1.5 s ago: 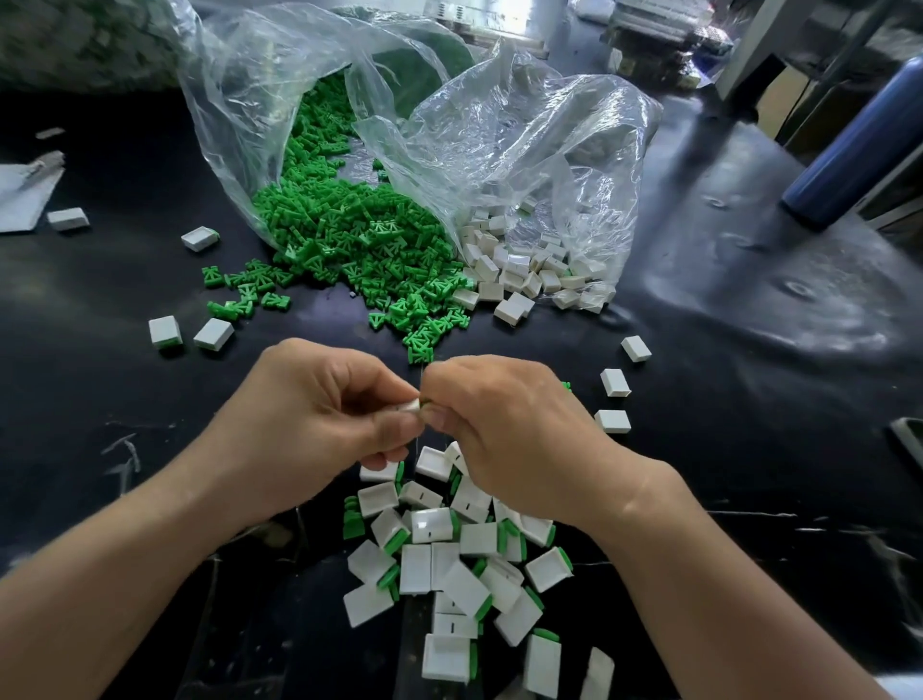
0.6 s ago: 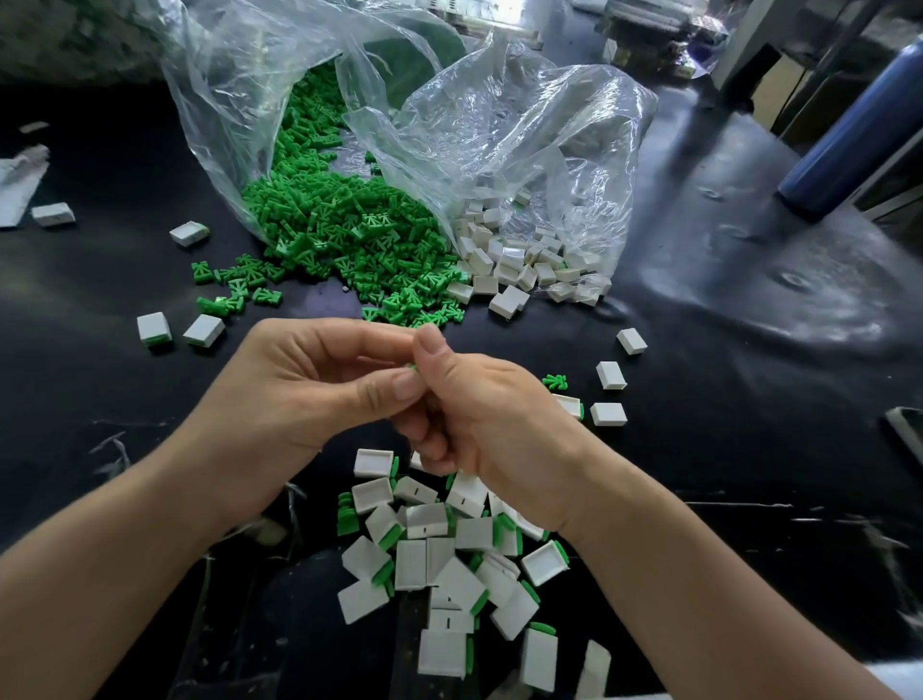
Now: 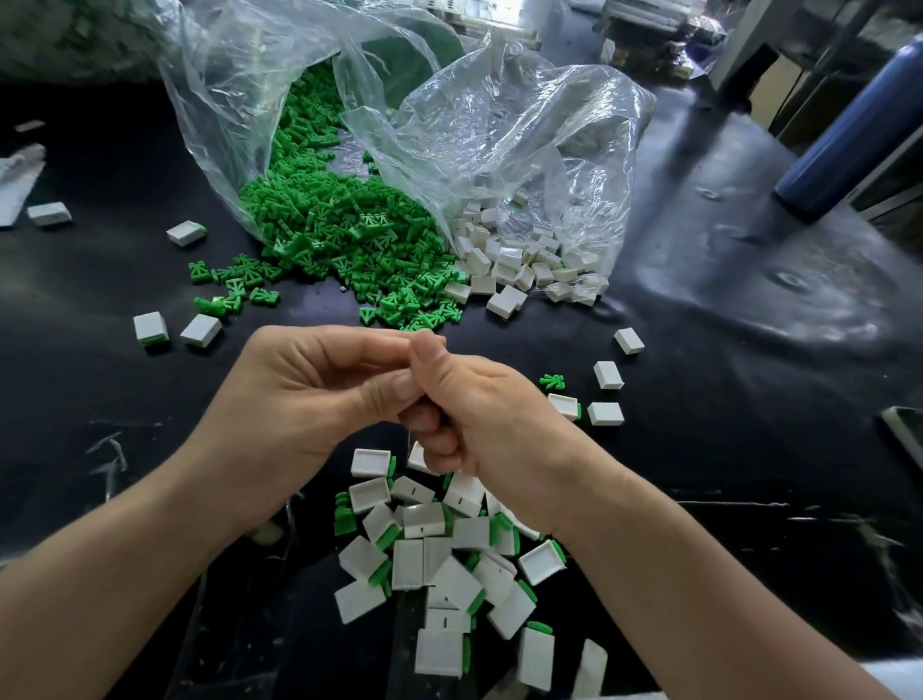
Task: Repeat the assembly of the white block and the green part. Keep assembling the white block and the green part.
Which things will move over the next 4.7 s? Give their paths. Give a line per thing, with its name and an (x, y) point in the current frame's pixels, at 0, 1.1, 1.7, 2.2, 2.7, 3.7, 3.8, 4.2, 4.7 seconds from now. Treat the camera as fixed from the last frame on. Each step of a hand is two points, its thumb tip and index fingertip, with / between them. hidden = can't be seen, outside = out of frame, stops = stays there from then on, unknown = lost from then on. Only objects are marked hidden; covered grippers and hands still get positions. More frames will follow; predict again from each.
white block: hidden (409, 369) (415, 382) (414, 386) (417, 395) (415, 378) (415, 377) stops
left hand: (429, 390)/(457, 348) (420, 396)/(445, 370) (443, 417)/(449, 363) (428, 382)/(462, 362) (417, 383)/(458, 358) (428, 405)/(458, 362) (427, 408)/(456, 362) (420, 399)/(443, 366) (441, 418)/(448, 376)
right hand: (400, 335)/(369, 394) (424, 320)/(385, 400) (412, 314)/(384, 397) (401, 323)/(398, 411) (396, 340)/(394, 407) (394, 328)/(375, 374) (390, 332)/(371, 373) (412, 307)/(351, 372) (432, 298)/(399, 407)

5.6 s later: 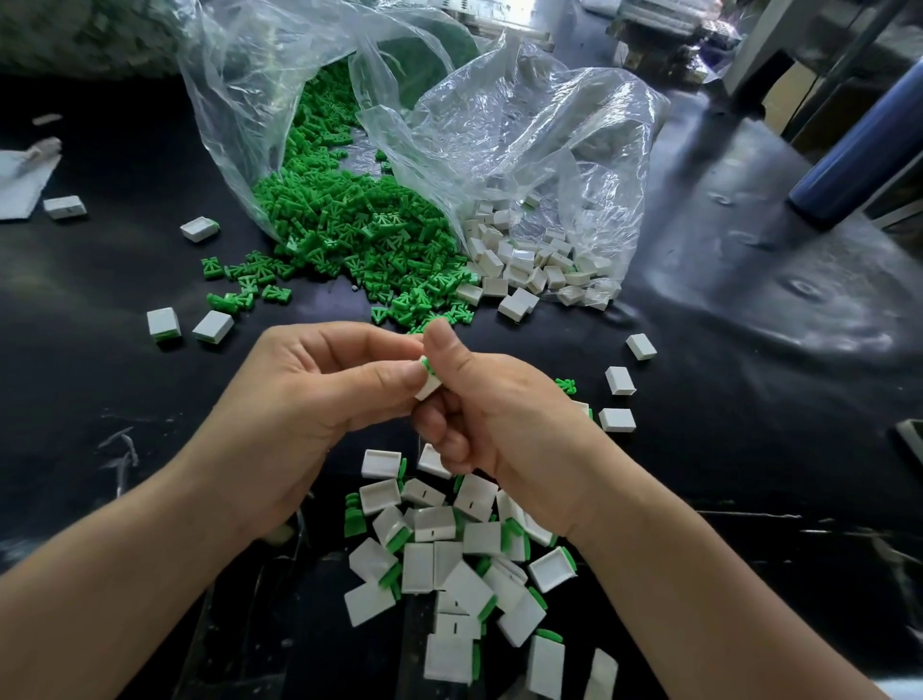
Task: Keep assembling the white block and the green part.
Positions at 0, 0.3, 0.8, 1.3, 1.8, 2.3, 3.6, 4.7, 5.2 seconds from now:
white block: (427, 384) (425, 387) (423, 384) (422, 380) (420, 377) (422, 370) (490, 397) stops
green plastic clip: (430, 367) hidden hidden hidden (430, 354) (429, 354) (486, 411) stops
white block: (512, 309) (512, 309) (512, 309) (512, 309) (512, 309) (512, 309) (510, 308) (403, 371) (410, 374)
left hand: (425, 383)/(451, 378) (431, 384)/(457, 373) (426, 388)/(463, 371) (417, 388)/(461, 369) (430, 391)/(450, 358) (429, 398)/(430, 357) (461, 405)/(478, 402) (410, 381)/(423, 358) (420, 393)/(436, 382)
right hand: (429, 329)/(413, 404) (411, 333)/(375, 419) (410, 336)/(382, 392) (410, 339)/(377, 379) (448, 311)/(419, 423) (424, 344)/(420, 362) (501, 321)/(507, 262) (423, 359)/(410, 316) (452, 374)/(416, 353)

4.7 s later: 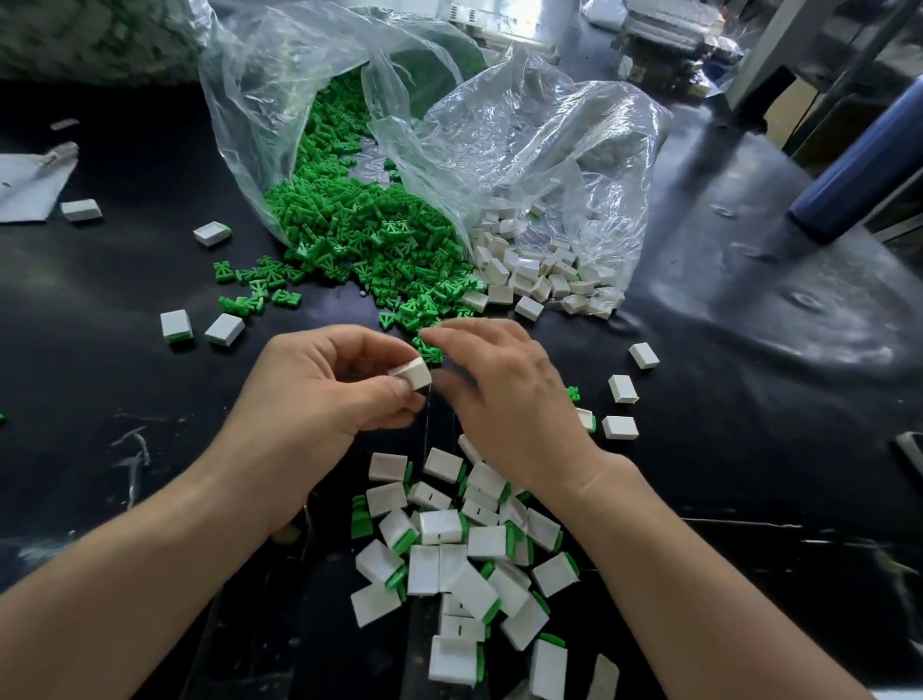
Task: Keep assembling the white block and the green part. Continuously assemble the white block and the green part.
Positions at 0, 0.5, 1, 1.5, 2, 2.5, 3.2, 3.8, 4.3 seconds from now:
white block: (411, 375) (418, 379) (408, 375) (415, 375) (422, 376) (422, 399) (425, 387) (439, 371) hidden
green plastic clip: (430, 354) (441, 354) (456, 355) (437, 366) (435, 369) (434, 394) (441, 378) (449, 362) (440, 369)
left hand: (417, 386)/(430, 364) (427, 398)/(444, 387) (427, 392)/(431, 370) (437, 383)/(437, 378) (435, 384)/(439, 370) (440, 408)/(440, 411) (445, 415)/(448, 406) (447, 397)/(465, 372) (447, 396)/(464, 382)
right hand: (429, 365)/(417, 322) (458, 380)/(422, 358) (455, 350)/(442, 345) (441, 362)/(435, 362) (437, 362)/(438, 392) (431, 387)/(445, 409) (430, 381)/(445, 405) (454, 328)/(420, 414) (445, 340)/(413, 419)

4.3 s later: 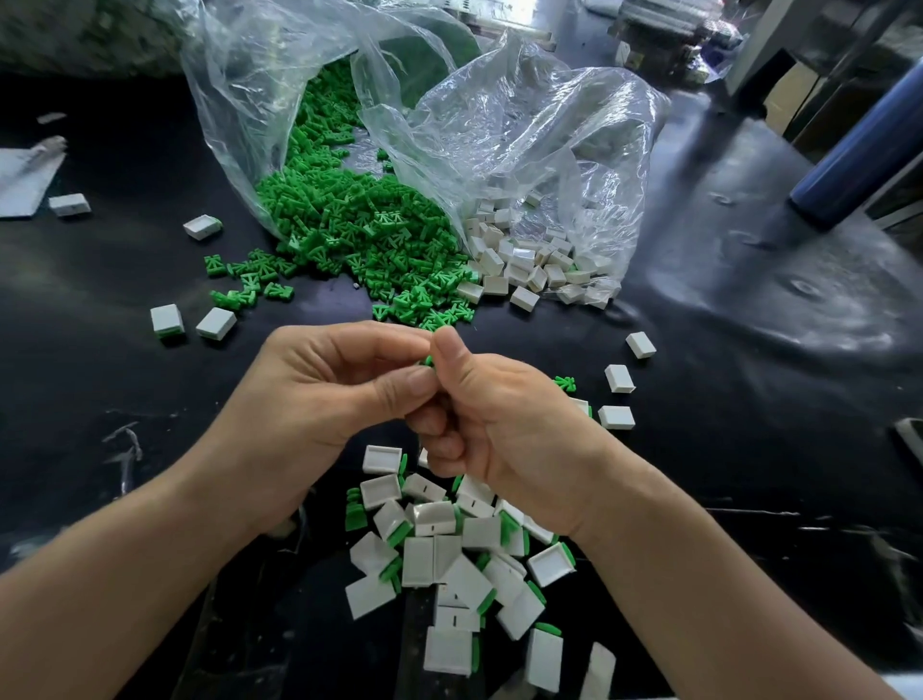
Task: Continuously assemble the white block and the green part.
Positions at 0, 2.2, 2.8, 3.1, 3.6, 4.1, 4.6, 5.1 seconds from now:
white block: hidden hidden (443, 362) (482, 416) (486, 457) stops
green plastic clip: (430, 359) hidden (454, 346) (497, 407) (491, 477) stops
white block: (524, 299) (524, 299) (524, 299) (524, 299) (496, 321) (470, 342) (420, 382) (418, 375)
green plastic clip: hidden hidden hidden (452, 346) (452, 346) (452, 346) (450, 343) (478, 368)
left hand: (439, 387)/(457, 372) (474, 358)/(502, 355) (444, 369)/(461, 358) (500, 446)/(506, 411) (469, 398)/(491, 387) (442, 385)/(439, 316) (437, 389)/(444, 366) (432, 400)/(434, 370)
right hand: (436, 330)/(404, 410) (389, 353)/(350, 403) (470, 279)/(426, 386) (505, 289)/(509, 324) (502, 327)/(504, 284) (470, 326)/(454, 326) (445, 341)/(435, 321) (456, 369)/(450, 352)

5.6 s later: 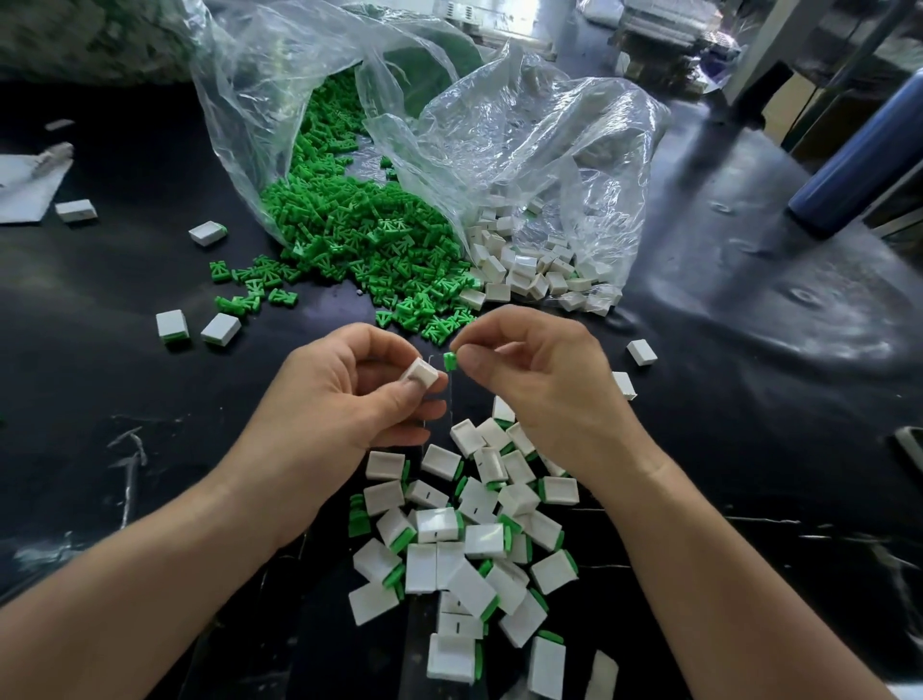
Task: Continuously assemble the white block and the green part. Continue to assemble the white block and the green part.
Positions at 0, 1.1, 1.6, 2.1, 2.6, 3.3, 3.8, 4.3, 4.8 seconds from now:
white block: (420, 375) (427, 394) (425, 407) (436, 374) (436, 375) (427, 393) stops
green plastic clip: (450, 361) (434, 390) (440, 381) (448, 370) (438, 374) (425, 377) hidden hidden hidden
left hand: (435, 384)/(429, 369) (442, 402)/(449, 398) (449, 425)/(451, 420) (443, 402)/(467, 372) (447, 397)/(473, 387) (423, 391)/(468, 377) (432, 392)/(480, 380) (426, 393)/(467, 368) (424, 389)/(463, 375)
right hand: (448, 350)/(445, 352) (430, 387)/(453, 415) (428, 399)/(451, 415) (453, 328)/(401, 422) (439, 336)/(392, 412) (409, 351)/(384, 408) (416, 351)/(386, 417) (412, 355)/(382, 387) (420, 337)/(427, 432)

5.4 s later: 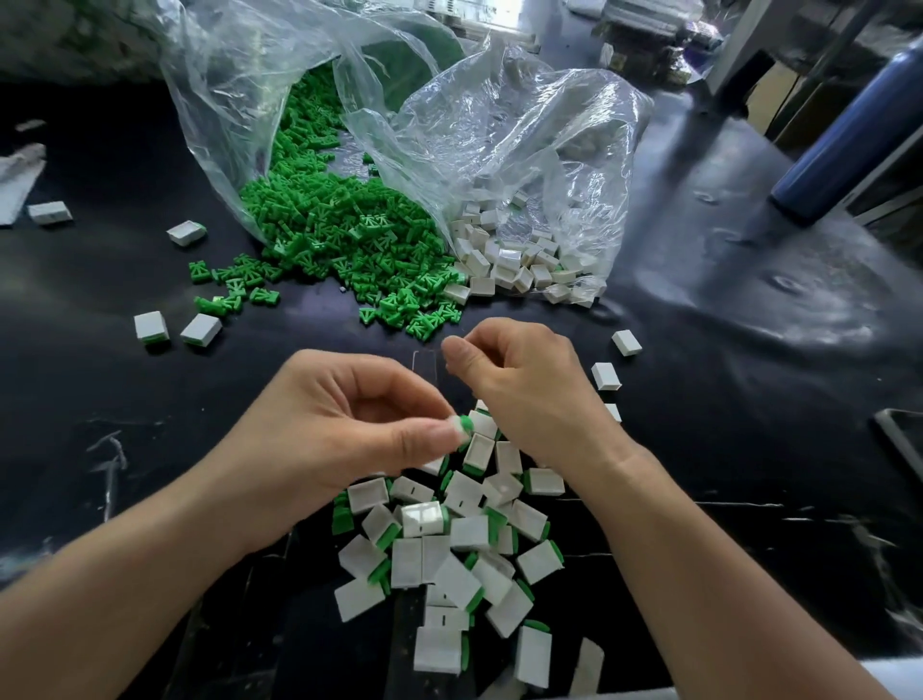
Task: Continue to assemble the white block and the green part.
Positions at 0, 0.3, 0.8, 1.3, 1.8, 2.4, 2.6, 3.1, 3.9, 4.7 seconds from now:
white block: (453, 429) (478, 483) stops
green plastic clip: (466, 424) (485, 465) (485, 465) (485, 465) (485, 465) (485, 465) (485, 465) (485, 465) (485, 465) hidden
white block: (606, 377) (566, 376) (493, 376) (413, 376) (411, 376) (411, 372) (406, 368) (402, 372) (402, 371) (411, 407)
green plastic clip: hidden hidden hidden hidden hidden (464, 362) (450, 340) (424, 362) (419, 366) (418, 402)
left hand: (488, 484)/(475, 425) (442, 399)/(449, 405) (431, 389)/(447, 391) (444, 407)/(464, 342) (419, 375)/(423, 369) (420, 385)/(425, 369) (422, 384)/(416, 372) (419, 386)/(418, 373) (420, 381)/(422, 366) (423, 426)/(428, 415)
right hand: (435, 332)/(449, 372) (545, 299)/(550, 310) (565, 346)/(556, 329) (401, 359)/(432, 356) (418, 356)/(413, 312) (464, 350)/(447, 346) (446, 338)/(454, 335) (420, 361)/(427, 352) (420, 356)/(419, 365) (412, 383)/(439, 402)

